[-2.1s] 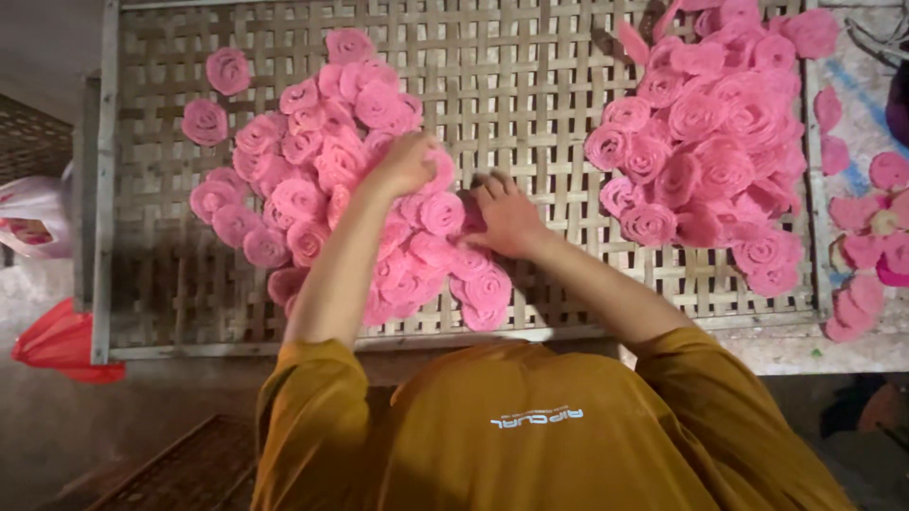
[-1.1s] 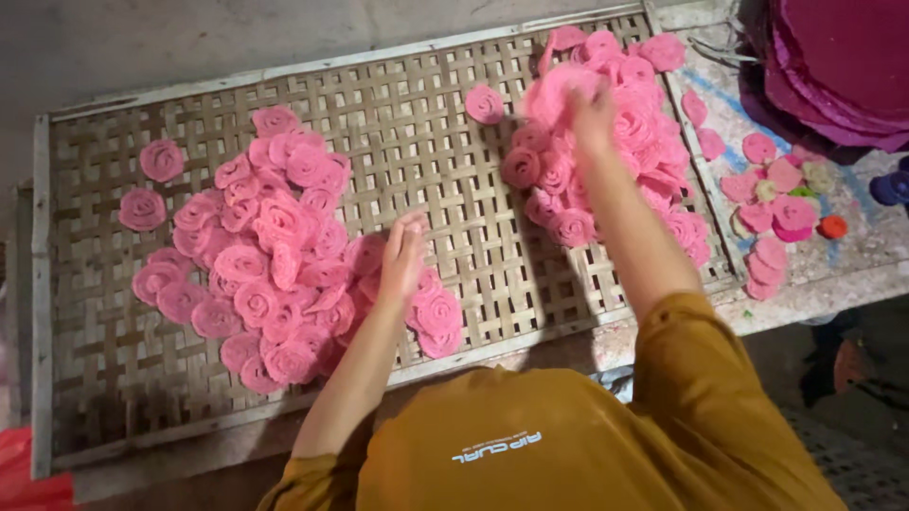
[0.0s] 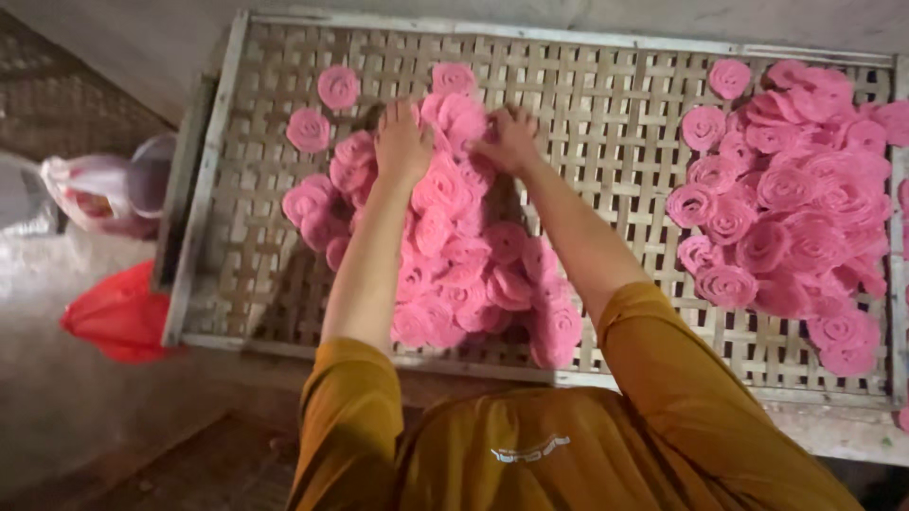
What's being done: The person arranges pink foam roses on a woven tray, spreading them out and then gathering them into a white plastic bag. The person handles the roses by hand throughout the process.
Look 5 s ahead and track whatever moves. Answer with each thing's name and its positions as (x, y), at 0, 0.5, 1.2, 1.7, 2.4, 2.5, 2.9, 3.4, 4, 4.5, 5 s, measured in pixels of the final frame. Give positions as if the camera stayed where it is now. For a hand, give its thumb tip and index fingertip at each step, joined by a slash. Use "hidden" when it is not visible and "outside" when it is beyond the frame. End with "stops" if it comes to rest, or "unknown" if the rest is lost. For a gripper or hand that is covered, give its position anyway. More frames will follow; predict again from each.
stack of pink foam roses: (454, 121) (466, 122) (446, 109) (431, 170) (543, 224) (555, 225) (618, 264) (706, 315) (680, 303) (698, 337) (682, 358)
few pink foam roses: hidden (487, 162) (506, 208) (521, 215) (577, 276) (577, 281) (692, 302) hidden hidden hidden hidden
left hand: (432, 128)/(412, 97) (450, 128)/(438, 90) (425, 124)/(425, 114) (404, 166)/(433, 152) (522, 221)/(552, 216) (536, 228)/(569, 224) (602, 259)/(629, 252) (714, 321)/(711, 290) (672, 304)/(658, 287) (700, 346)/(688, 322) (676, 361)/(672, 327)
right hand: (478, 147)/(491, 113) (489, 164)/(495, 148) (516, 217)/(515, 190) (531, 229)/(543, 193) (584, 286)/(596, 255) (579, 293)/(593, 262) (682, 324)/(708, 297) (721, 337)/(790, 313) (740, 340)/(737, 309) (750, 362)/(734, 330) (737, 377)/(729, 344)

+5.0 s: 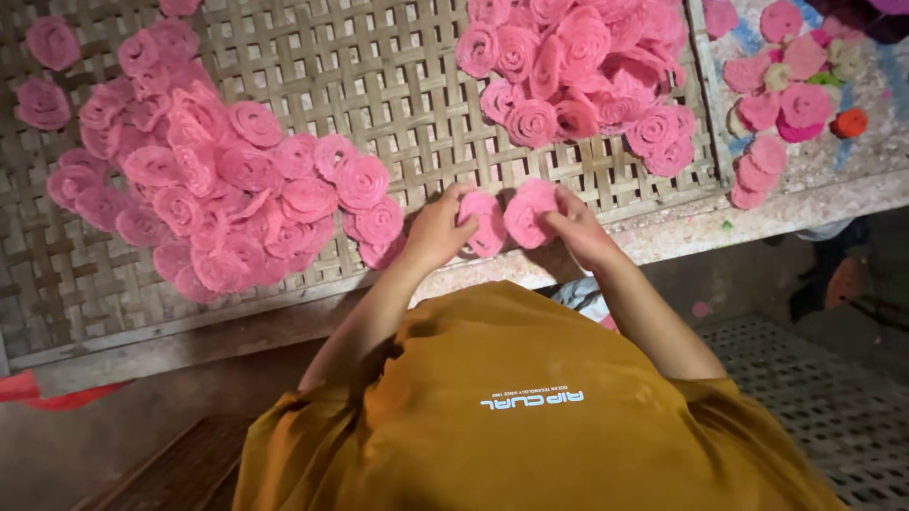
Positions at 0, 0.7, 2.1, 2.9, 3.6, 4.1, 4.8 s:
stack of pink foam roses: (511, 217) (525, 201) stops
bunch of pink foam roses: hidden (335, 209) (335, 209) (364, 228) (334, 212) (329, 199) (272, 192)
left hand: (477, 218)/(469, 186) (294, 218)/(266, 162) (458, 160)/(457, 136) (403, 259)/(406, 187) (314, 161)/(316, 109) (286, 112)/(297, 67) (261, 202)/(259, 160)
right hand: (541, 216)/(533, 188) (389, 203)/(383, 159) (533, 153)/(539, 134) (418, 216)/(423, 178) (376, 229)/(395, 189) (381, 216)/(386, 192) (312, 200)/(321, 173)

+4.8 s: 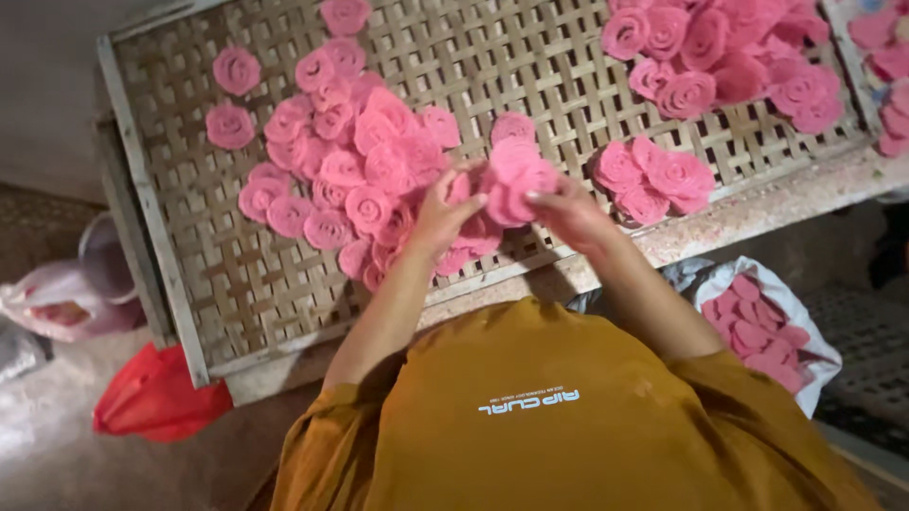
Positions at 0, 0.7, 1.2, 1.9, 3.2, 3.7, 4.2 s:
bunch of pink foam roses: (517, 182) (593, 156) (590, 112) stops
left hand: (486, 198)/(478, 160) (375, 211)/(343, 173) (348, 194)/(321, 160) (302, 155)/(267, 111) (312, 69)/(295, 46) (303, 63)/(289, 26) (349, 170)/(354, 135)
right hand: (532, 190)/(525, 167) (527, 161)/(541, 117) (430, 159)/(428, 114) (400, 184)/(388, 158) (403, 160)/(398, 155) (431, 119)/(428, 90) (437, 127)/(434, 104)

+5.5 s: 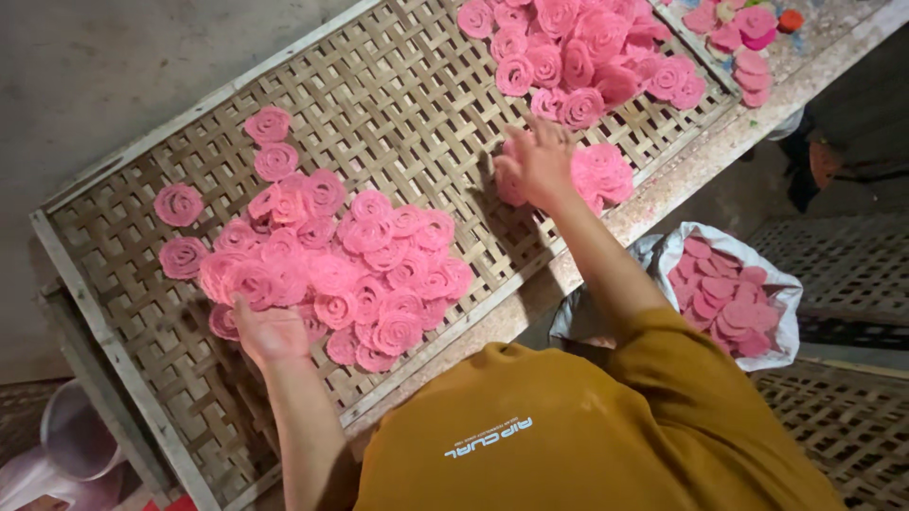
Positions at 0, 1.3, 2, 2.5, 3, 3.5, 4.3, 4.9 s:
white plastic bag: hidden hidden hidden hidden hidden hidden outside (161, 495)
left hand: (233, 295)/(240, 270) (404, 254)/(373, 232) (372, 243)/(321, 218) (298, 382)/(261, 348) (215, 497)/(186, 467) outside/(158, 500) outside outside
right hand: (500, 161)/(512, 127) (431, 243)/(420, 215) (517, 280)/(511, 259) (415, 376)/(405, 354) (366, 406)/(354, 394) (285, 443)/(271, 443) outside outside/(196, 435)

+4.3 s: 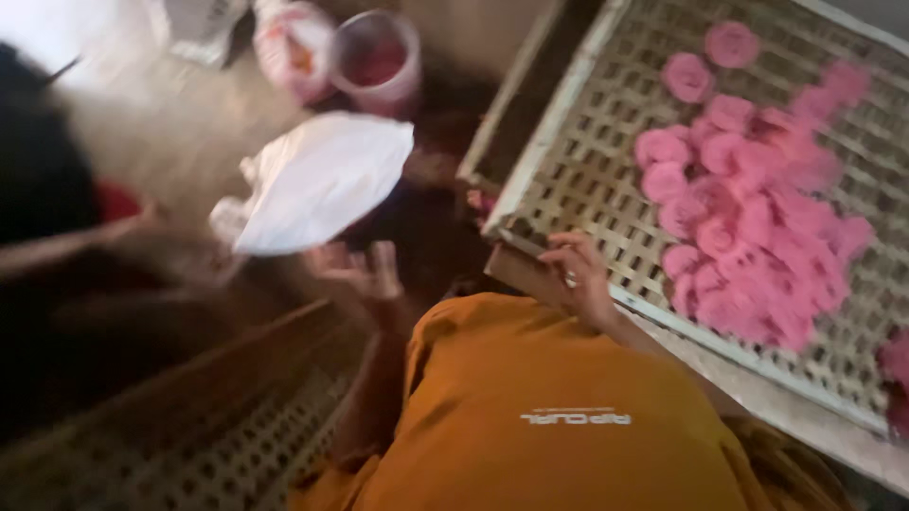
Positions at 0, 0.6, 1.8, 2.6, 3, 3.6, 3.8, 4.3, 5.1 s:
white plastic bag: (320, 182) (651, 209) (746, 273) (747, 299) (701, 248) (657, 181) (672, 182) (706, 197) (714, 176)
handful of pink foam roses: hidden hidden hidden hidden hidden (815, 187) (802, 180) (860, 175) (719, 175)
left hand: (383, 250)/(331, 249) (626, 233)/(643, 221) (723, 282)/(775, 252) (716, 231)/(737, 222) (657, 187)/(667, 177) (621, 147)/(595, 142) (636, 145)/(630, 137) (679, 142)/(682, 147) (682, 147)/(689, 141)
right hand: (556, 261)/(549, 254) (711, 258)/(764, 221) (718, 313)/(727, 325) (798, 363)/(816, 338) (772, 320)/(806, 293) (768, 225)/(836, 168) (752, 231)/(791, 162) (868, 213)/outside (723, 195)/(745, 145)

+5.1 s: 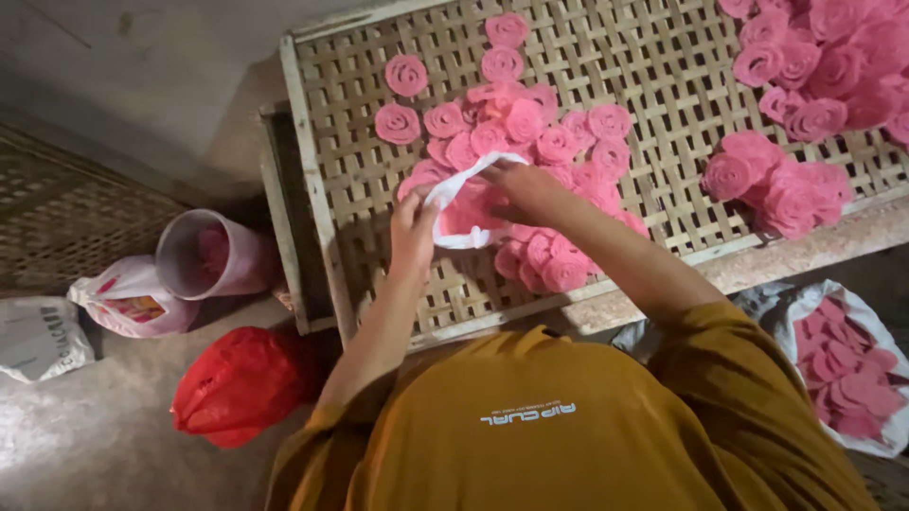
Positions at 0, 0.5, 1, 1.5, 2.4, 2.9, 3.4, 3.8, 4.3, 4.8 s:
white plastic bag: (472, 206) (442, 216) (451, 220) (446, 224) (447, 240) (434, 215) (434, 205) (421, 208) (411, 233) (408, 227)
handful of pink foam roses: (470, 207) (440, 210) (449, 211) hidden hidden hidden hidden hidden hidden hidden
handful of pink foam roses: (511, 114) (495, 119) (498, 137) (449, 212) (451, 215) (447, 189) (443, 183) (415, 196) hidden hidden
handful of pink foam roses: hidden hidden hidden hidden hidden (558, 192) (541, 196) (548, 191) (420, 179) (406, 220)
left hand: (434, 200)/(438, 190) (409, 232)/(389, 202) (410, 237)/(384, 212) (395, 225)/(398, 220) (405, 242)/(388, 223) (411, 210)/(409, 199) (395, 186)/(394, 170) (390, 222)/(375, 180) (386, 241)/(337, 191) (359, 250)/(317, 191)
right hand: (485, 218)/(468, 175) (503, 150)/(506, 82) (506, 154)/(502, 112) (445, 232)/(417, 209) (467, 196)/(466, 184) (446, 222)/(451, 200) (530, 215)/(553, 155) (537, 204)/(556, 167) (427, 204)/(440, 177) (482, 199)/(470, 167)

